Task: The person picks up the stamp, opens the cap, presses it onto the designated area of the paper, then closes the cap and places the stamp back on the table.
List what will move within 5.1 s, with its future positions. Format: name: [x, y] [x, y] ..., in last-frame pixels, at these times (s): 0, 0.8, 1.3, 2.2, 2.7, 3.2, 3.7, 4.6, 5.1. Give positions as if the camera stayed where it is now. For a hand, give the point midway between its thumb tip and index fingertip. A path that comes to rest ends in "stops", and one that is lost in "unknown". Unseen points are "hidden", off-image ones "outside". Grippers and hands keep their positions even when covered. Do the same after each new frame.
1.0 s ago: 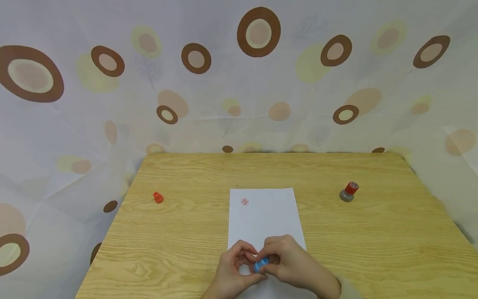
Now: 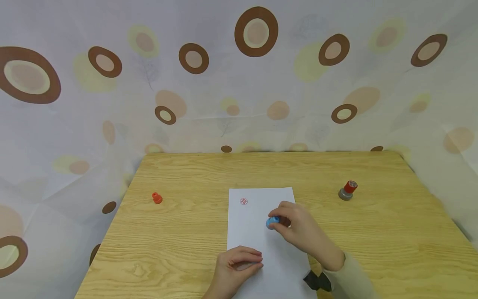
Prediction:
small blue stamp: [273, 222] [260, 195] stops
right hand: [272, 219] [262, 191] [262, 194] stops

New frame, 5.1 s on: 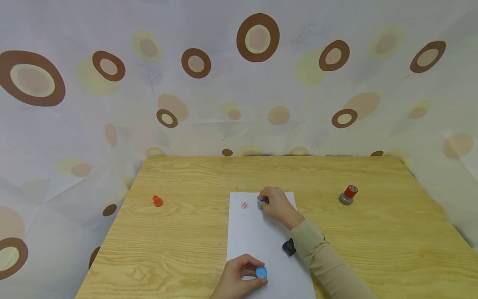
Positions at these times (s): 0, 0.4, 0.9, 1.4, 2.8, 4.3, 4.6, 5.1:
small blue stamp: [261, 202] [262, 202] [262, 202] [262, 202] [261, 243] [259, 261] stops
blue stamp cap: [261, 272] [261, 272] [261, 272] [261, 273] [255, 261] stops
left hand: [270, 268] [270, 268] [270, 268] [270, 268] [261, 251] [263, 255] [264, 256] [261, 251]
right hand: [264, 200] [264, 200] [264, 200] [263, 200] [262, 238] [259, 256] stops

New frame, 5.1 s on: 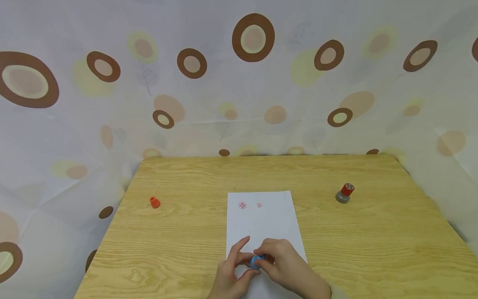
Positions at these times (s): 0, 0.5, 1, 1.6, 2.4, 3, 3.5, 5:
small blue stamp: [257, 262] [257, 261] [265, 247] [311, 199] [318, 195] stops
blue stamp cap: [254, 264] [254, 263] [263, 250] [308, 202] [315, 199] stops
left hand: [259, 251] [259, 252] [262, 253] [262, 257] [261, 259] [259, 257] [211, 225] [173, 196]
right hand: [258, 255] [258, 255] [266, 241] [312, 196] [317, 192] [315, 193] [312, 199] [273, 254]

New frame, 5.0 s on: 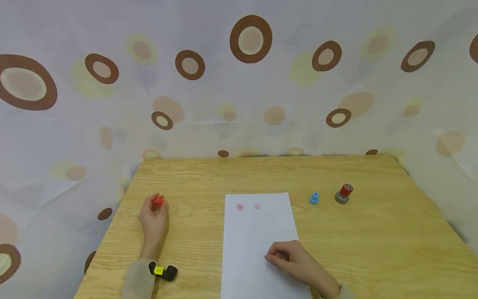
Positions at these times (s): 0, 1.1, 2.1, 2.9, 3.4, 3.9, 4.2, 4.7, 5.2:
small red stamp: [158, 201] [230, 254] [257, 271] [258, 273] [259, 274] [261, 270] [262, 266] [278, 223] [282, 197]
red stamp cap: [159, 204] [231, 259] [253, 275] [255, 277] [256, 277] [252, 285] [248, 283] [247, 280] [244, 276]
left hand: [172, 197] [242, 245] [263, 262] [264, 265] [264, 268] [260, 266] [259, 275] [255, 275] [262, 271]
right hand: [271, 255] [262, 256] [257, 267] [260, 270] [261, 269] [263, 265] [263, 262] [277, 221] [281, 197]

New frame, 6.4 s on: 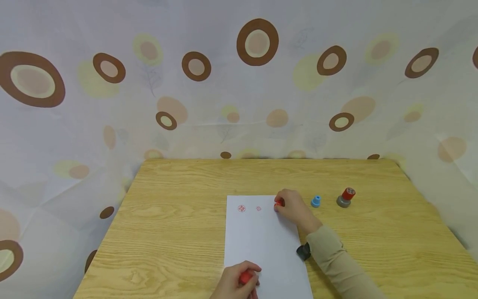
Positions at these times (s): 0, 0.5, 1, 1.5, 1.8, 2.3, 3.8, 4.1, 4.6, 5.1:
small red stamp: [279, 202] [278, 203] [279, 203] [279, 203] [279, 203] [278, 203] [255, 261] [251, 269] [250, 275] [251, 275]
left hand: [266, 271] [267, 275] [268, 275] [263, 265] [263, 265] [261, 263] [261, 259] [261, 260] stops
right hand: [279, 203] [278, 203] [279, 203] [279, 203] [278, 203] [278, 203] [255, 257] [251, 266] [251, 273] [253, 271]

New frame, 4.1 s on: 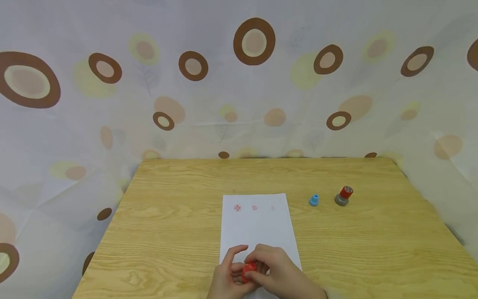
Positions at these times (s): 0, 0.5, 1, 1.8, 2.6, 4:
small red stamp: [250, 268] [249, 275] [250, 274] [255, 268] [258, 262] [295, 198]
red stamp cap: [246, 276] [246, 278] [248, 278] [252, 271] [255, 267] hidden
right hand: [250, 265] [250, 273] [252, 271] [256, 262] [259, 254] [294, 196]

